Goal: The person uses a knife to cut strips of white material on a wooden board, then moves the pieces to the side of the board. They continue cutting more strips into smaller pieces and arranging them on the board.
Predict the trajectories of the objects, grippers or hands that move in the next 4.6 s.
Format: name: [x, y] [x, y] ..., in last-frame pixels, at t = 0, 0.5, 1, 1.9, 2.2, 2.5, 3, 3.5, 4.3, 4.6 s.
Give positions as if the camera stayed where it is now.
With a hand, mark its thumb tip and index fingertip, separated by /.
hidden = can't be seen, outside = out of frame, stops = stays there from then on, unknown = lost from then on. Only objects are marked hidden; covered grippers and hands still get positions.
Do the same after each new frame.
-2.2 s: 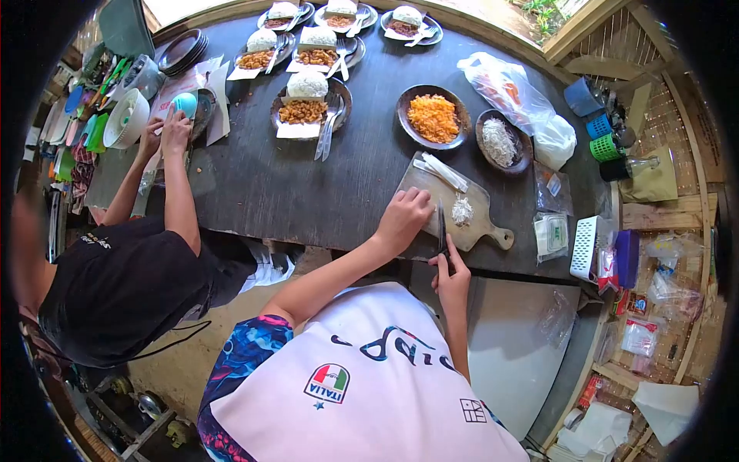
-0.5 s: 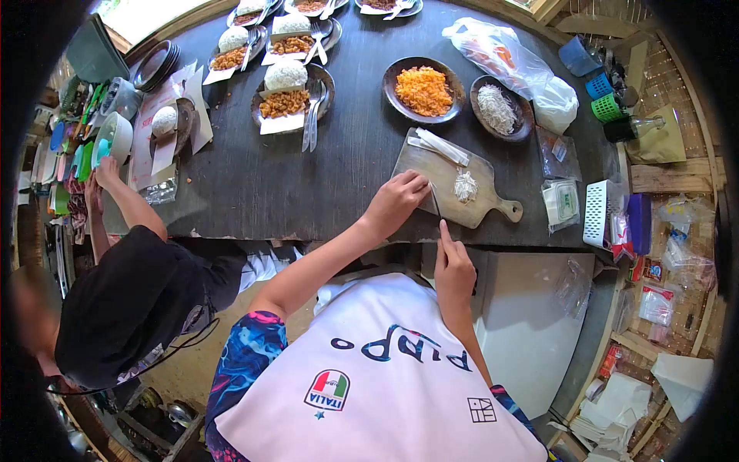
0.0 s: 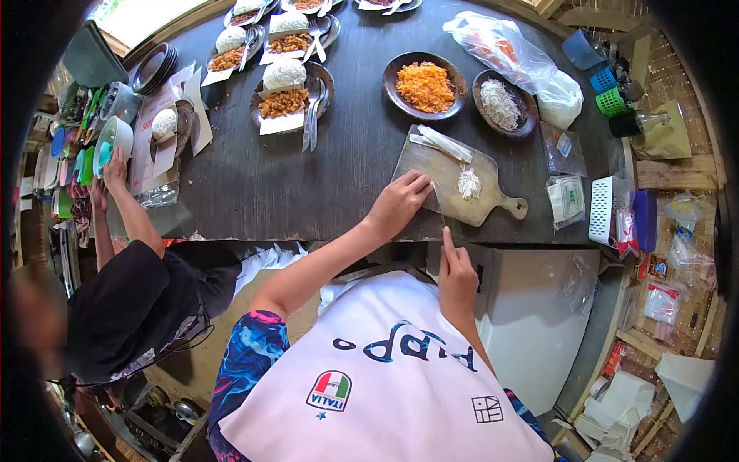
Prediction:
small black-handled knife: [445, 223] [439, 204] [440, 212] [441, 215] [441, 214] [438, 204] [438, 204] [439, 207] [442, 209] [444, 213]
right hand: [442, 252]/[446, 226] [439, 236]/[442, 209] [439, 244]/[442, 218] [442, 245]/[444, 221] [444, 242]/[445, 218] [442, 230]/[443, 207] [445, 232]/[444, 209] [446, 236]/[445, 214] [448, 236]/[448, 213] [451, 239]/[451, 218]

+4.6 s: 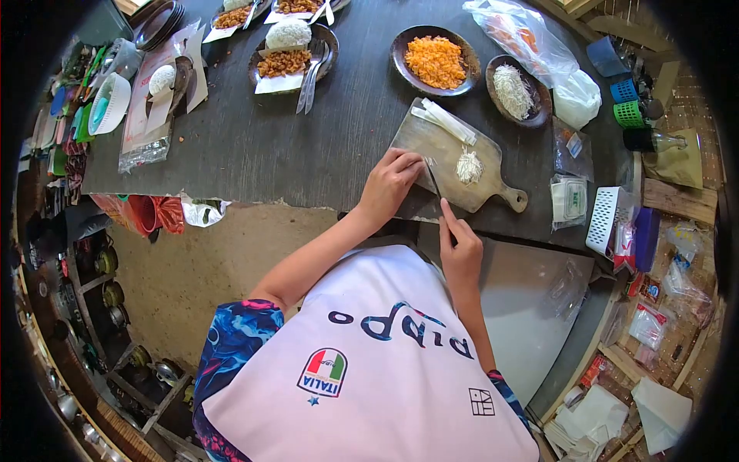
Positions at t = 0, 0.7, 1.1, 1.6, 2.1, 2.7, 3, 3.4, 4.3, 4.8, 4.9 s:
small black-handled knife: [439, 194] [431, 203] [436, 193] [452, 196] [450, 195] [448, 195] [451, 196] [466, 205] [459, 192] stops
long white strip: hidden hidden hidden [459, 127] [460, 129] [461, 131] [463, 130] [450, 142] [423, 169] stops
left hand: [418, 174]/[423, 164] [422, 157]/[422, 148] [421, 139]/[423, 127] [447, 131]/[452, 123] [447, 133]/[449, 126] [452, 134]/[453, 127] [458, 128]/[454, 123] [432, 139]/[432, 133] [423, 190]/[439, 165] [436, 195]/[442, 165] [437, 195]/[441, 166]
right hand: [443, 223]/[446, 200] [433, 232]/[438, 207] [438, 221]/[445, 195] [445, 218]/[454, 197] [446, 218]/[453, 195] [446, 217]/[451, 194] [451, 219]/[457, 194] [463, 229]/[471, 200] [465, 221]/[464, 194] [472, 232]/[464, 198] [472, 234]/[466, 200]

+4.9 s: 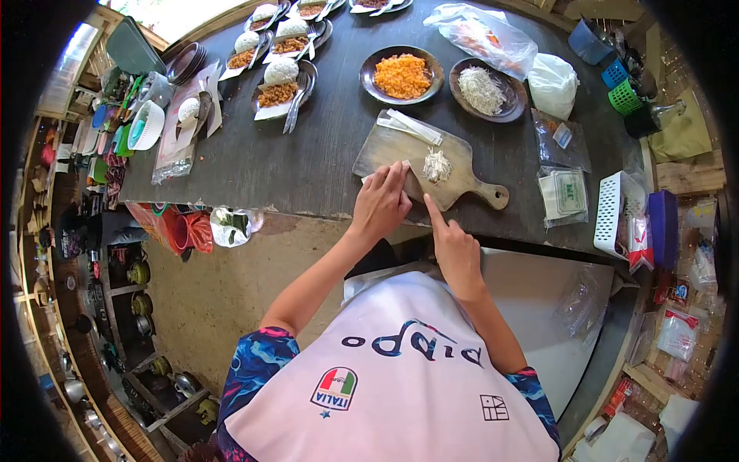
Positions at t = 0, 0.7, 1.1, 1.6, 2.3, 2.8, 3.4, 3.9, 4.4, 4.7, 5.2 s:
small black-handled knife: [424, 192] [413, 177] [421, 190] [424, 196] [420, 193] [418, 189] [412, 179] [417, 188] [420, 194] [418, 186] [429, 200]
right hand: [444, 232]/[429, 195] [432, 215]/[420, 182] [437, 223]/[426, 192] [439, 229]/[429, 198] [436, 225]/[426, 192] [430, 219]/[421, 188] [426, 214]/[418, 185] [429, 218]/[421, 187] [431, 223]/[424, 194] [430, 215]/[426, 188] [426, 223]/[439, 209]

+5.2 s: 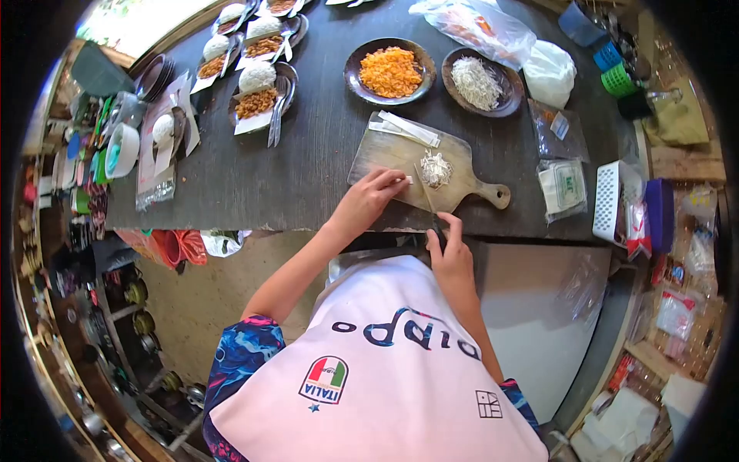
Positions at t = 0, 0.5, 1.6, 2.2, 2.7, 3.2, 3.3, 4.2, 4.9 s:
small black-handled knife: [432, 208] [418, 214] [417, 212] [415, 205] [415, 217] [414, 205] [416, 217] [413, 203] [414, 206]
left hand: [389, 198]/[409, 181] [383, 200]/[406, 184] [388, 211]/[402, 184] [387, 216]/[401, 186] [383, 216]/[400, 185] [385, 219]/[400, 187] [385, 216]/[400, 184] [383, 215]/[392, 192] [382, 216]/[395, 186]
right hand: [431, 233]/[442, 216] [420, 222]/[418, 243] [416, 219]/[418, 239] [414, 214]/[415, 235] [415, 220]/[417, 241] [412, 211]/[415, 233] [415, 222]/[417, 244] [411, 207]/[413, 229] [412, 211]/[415, 233]

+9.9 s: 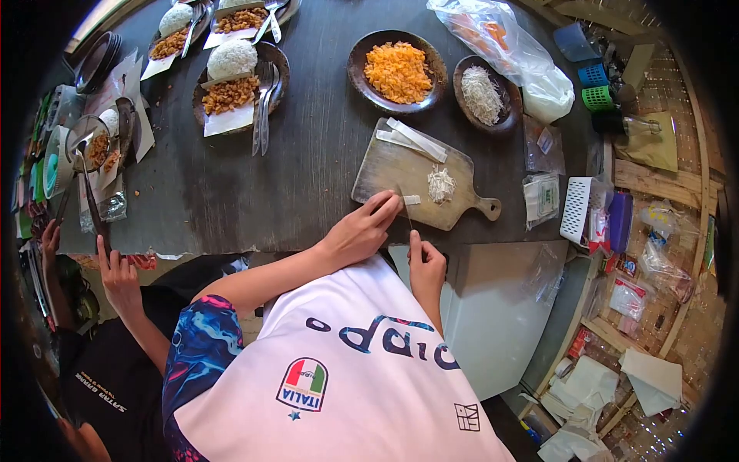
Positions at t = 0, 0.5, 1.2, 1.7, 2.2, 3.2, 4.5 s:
left hand: [380, 232]/[396, 201] [377, 232]/[396, 201] [372, 220]/[394, 203] [385, 210]/[406, 200] stops

